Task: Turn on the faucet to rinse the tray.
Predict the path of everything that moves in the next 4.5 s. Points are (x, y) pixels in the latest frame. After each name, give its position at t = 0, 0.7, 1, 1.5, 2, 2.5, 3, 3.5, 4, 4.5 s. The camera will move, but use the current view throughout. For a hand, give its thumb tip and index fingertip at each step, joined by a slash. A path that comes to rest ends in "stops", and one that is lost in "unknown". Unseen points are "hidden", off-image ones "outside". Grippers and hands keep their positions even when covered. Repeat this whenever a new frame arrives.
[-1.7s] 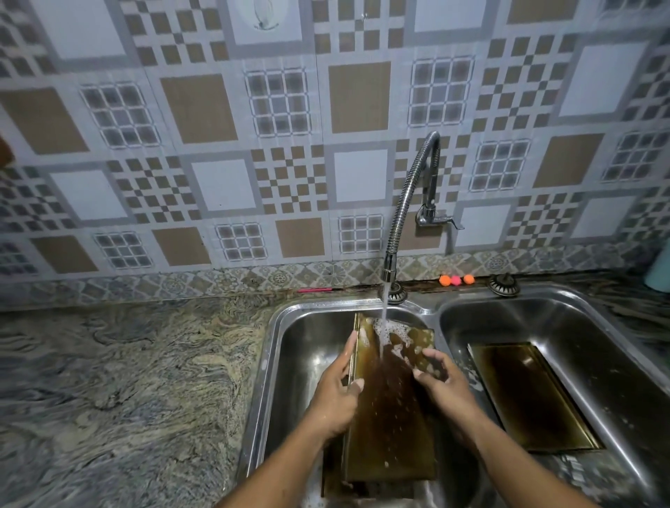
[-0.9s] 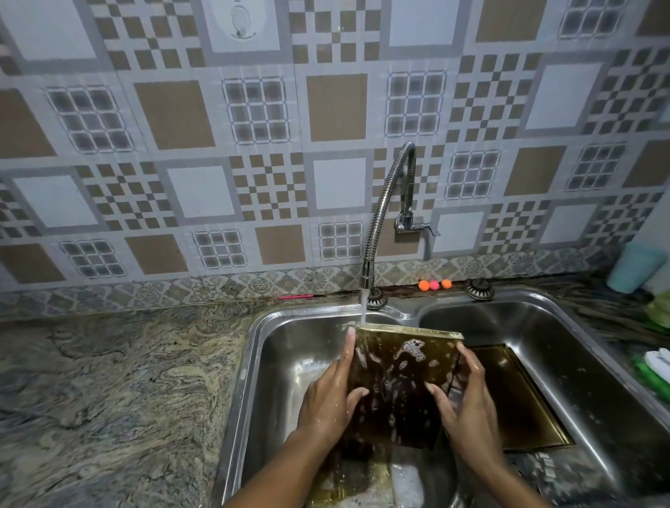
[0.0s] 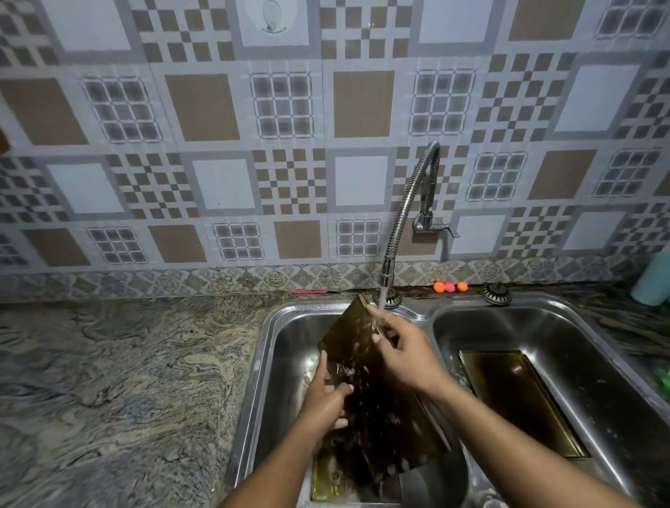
stained golden metal tray: (382, 390) (360, 379) (347, 371) (367, 344) (410, 363) (400, 362) (471, 362) (532, 358) (522, 397) (523, 401)
left hand: (350, 387)/(323, 346) (327, 356)/(307, 333) (314, 338)/(305, 310) (332, 346)/(312, 304) (387, 343)/(390, 346) (359, 332)/(353, 325) (424, 343)/(412, 321) (507, 375)/(478, 343) (504, 392)/(494, 373) (458, 363)/(469, 359)
right hand: (375, 336)/(365, 305) (401, 373)/(391, 349) (386, 387)/(377, 354) (414, 335)/(408, 306) (420, 341)/(414, 314) (418, 351)/(410, 345) (516, 357)/(507, 344) (596, 362)/(579, 344) (554, 402)/(544, 383) (497, 360)/(489, 356)

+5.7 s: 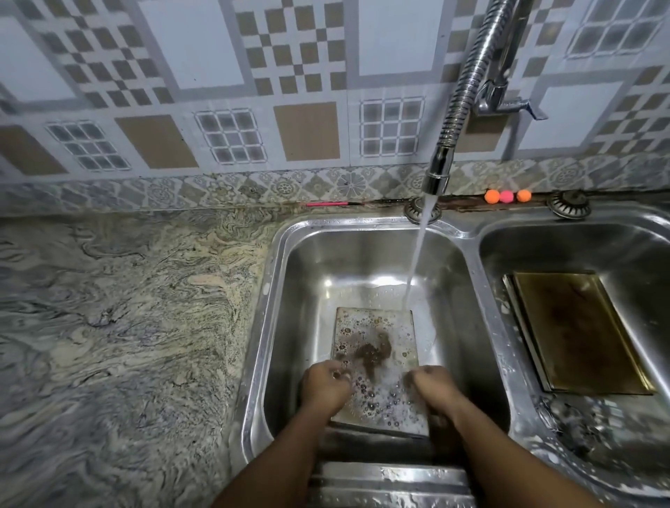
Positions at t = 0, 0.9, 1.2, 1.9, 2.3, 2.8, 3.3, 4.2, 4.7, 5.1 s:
stained golden metal tray: (377, 369) (414, 318) (400, 297) (391, 276) (385, 269) (428, 328) (405, 322) (398, 316) (396, 314) (419, 318)
left hand: (344, 381)/(345, 369) (399, 354)/(410, 357) (366, 317)/(361, 297) (384, 262)/(380, 267) (391, 268)/(393, 264) (398, 317)/(416, 258) (371, 314)/(330, 258) (362, 319)/(319, 252) (359, 318)/(310, 252) (373, 294)/(357, 263)
right hand: (409, 383)/(407, 388) (424, 310)/(406, 283) (450, 331)/(446, 264) (439, 303)/(426, 253) (402, 321)/(397, 287) (467, 279)/(479, 259) (443, 303)/(468, 256) (427, 301)/(440, 242) (424, 273)/(420, 228) (474, 267)/(480, 236)

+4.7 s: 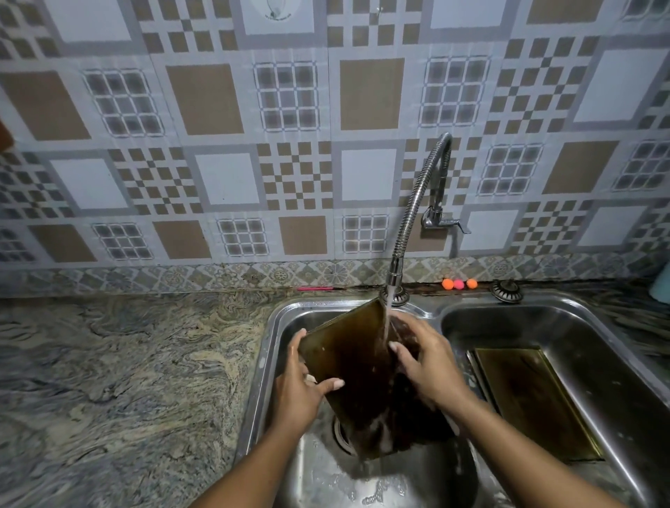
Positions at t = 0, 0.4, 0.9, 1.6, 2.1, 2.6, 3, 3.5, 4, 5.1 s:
stained golden metal tray: (375, 379) (395, 384) (400, 375) (427, 363) (377, 377) (362, 380) (386, 377) (360, 392) (382, 387) (441, 332)
left hand: (344, 385)/(305, 328) (355, 363)/(342, 337) (361, 388)/(353, 361) (375, 374)/(386, 369) (335, 388)/(345, 402) (328, 386)/(334, 398) (353, 380)/(359, 395) (334, 391)/(341, 401) (368, 411)/(353, 408) (436, 323)/(429, 335)
right hand: (393, 343)/(388, 308) (430, 339)/(432, 315) (444, 359)/(451, 344) (465, 325)/(477, 312) (414, 338)/(414, 335) (395, 342)/(392, 343) (417, 331)/(416, 339) (384, 326)/(379, 335) (418, 381)/(419, 370) (462, 379)/(448, 342)

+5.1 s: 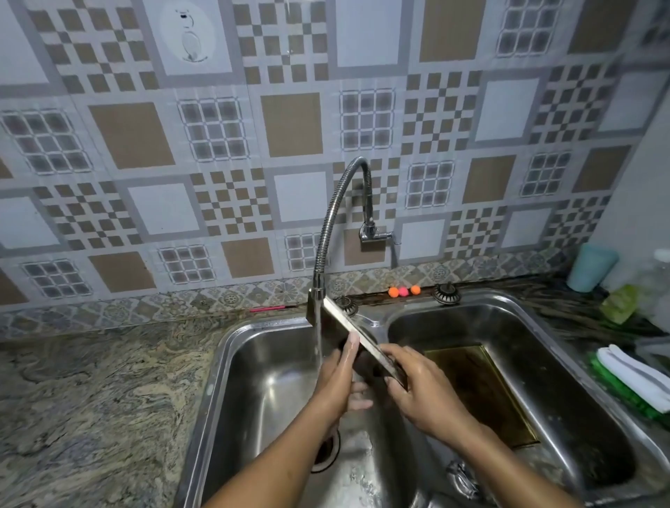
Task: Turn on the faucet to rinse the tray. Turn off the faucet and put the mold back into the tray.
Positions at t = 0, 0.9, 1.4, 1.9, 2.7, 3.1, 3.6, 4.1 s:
stained golden metal tray: (354, 338) (415, 366) (462, 394) (465, 405) (461, 388) stops
chrome faucet lever: (392, 239) (392, 239) (392, 239) (392, 239) (392, 239) (392, 239) (393, 239) (392, 217)
left hand: (359, 331)/(364, 343) (400, 362)/(381, 344) (473, 403)/(459, 386) (474, 405)/(456, 384) (373, 305)/(371, 297) (403, 189)/(399, 172) (348, 173)/(359, 152) (361, 166)/(356, 153)
right hand: (387, 380)/(372, 347) (484, 367)/(471, 339) (528, 403)/(510, 376) (513, 410)/(506, 389) (399, 306)/(392, 296) (398, 240)/(394, 220) (393, 242)/(390, 238) (384, 211)/(388, 219)

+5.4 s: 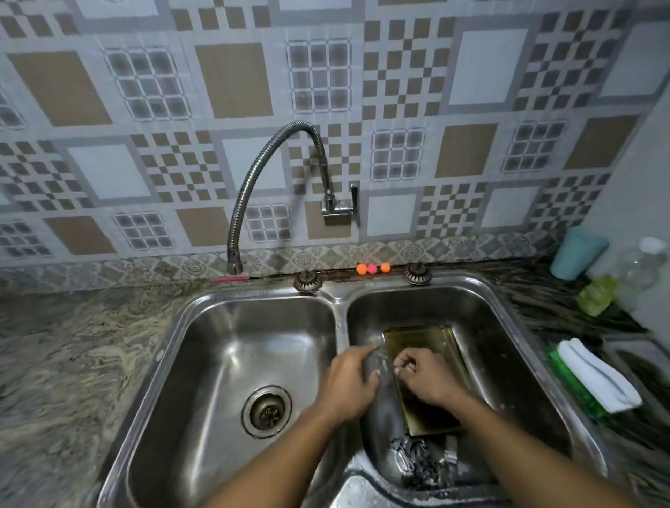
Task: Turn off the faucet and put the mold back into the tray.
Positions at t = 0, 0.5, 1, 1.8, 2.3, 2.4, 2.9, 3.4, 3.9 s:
bunch of metal cookie molds: (424, 455) (424, 455) (433, 460) (434, 455) (441, 391) (441, 383) (451, 389) stops
rounded metal cookie mold: (421, 473) (421, 473) (421, 473) (421, 473) (421, 473) (421, 473) (421, 473) (421, 473) (424, 455)
left hand: (377, 373)/(379, 342) (418, 426)/(413, 416) (415, 459)/(422, 451) (424, 465)/(426, 458) (426, 390)/(426, 380) (430, 382)/(427, 373) (401, 422)/(405, 426) (406, 457)/(408, 453) (400, 454)/(406, 449)
right hand: (398, 372)/(398, 375) (449, 431)/(447, 432) (446, 476)/(443, 467) (444, 466)/(442, 462) (443, 384)/(442, 382) (442, 377)/(441, 375) (455, 397)/(451, 396) (445, 446)/(443, 450) (442, 462)/(433, 456)

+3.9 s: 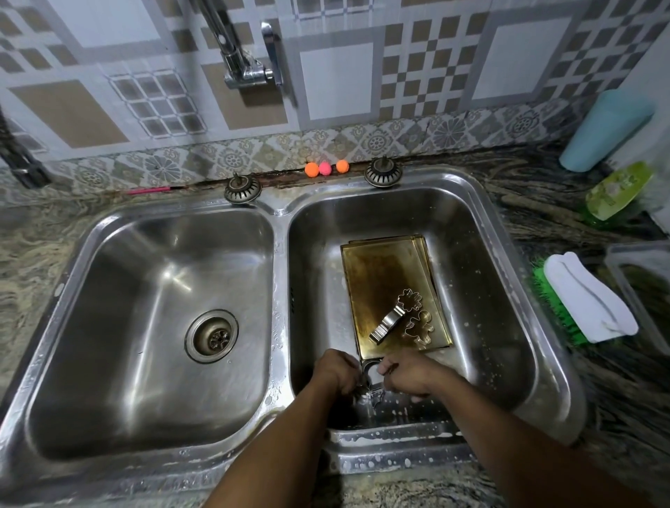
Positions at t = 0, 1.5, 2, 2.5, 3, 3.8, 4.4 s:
stained golden metal tray: (394, 295) (394, 295) (390, 296) (394, 304) (384, 265) (405, 139) (407, 106)
bunch of metal cookie molds: (404, 319) (404, 319) (404, 319) (401, 321) (394, 294) (440, 179) (456, 150)
rounded metal cookie mold: (374, 375) (381, 301) (387, 301) (390, 305) (380, 244) (415, 99) (424, 58)
left hand: (349, 374)/(358, 368) (367, 309)/(365, 298) (367, 309)/(354, 297) (375, 309)/(347, 288) (401, 309)/(354, 254) (416, 216)/(380, 136) (425, 192)/(381, 98)
right hand: (387, 386)/(381, 378) (386, 315)/(389, 294) (411, 314)/(413, 292) (411, 325)/(417, 310) (406, 291)/(408, 272) (439, 189)/(448, 155) (447, 162)/(462, 119)

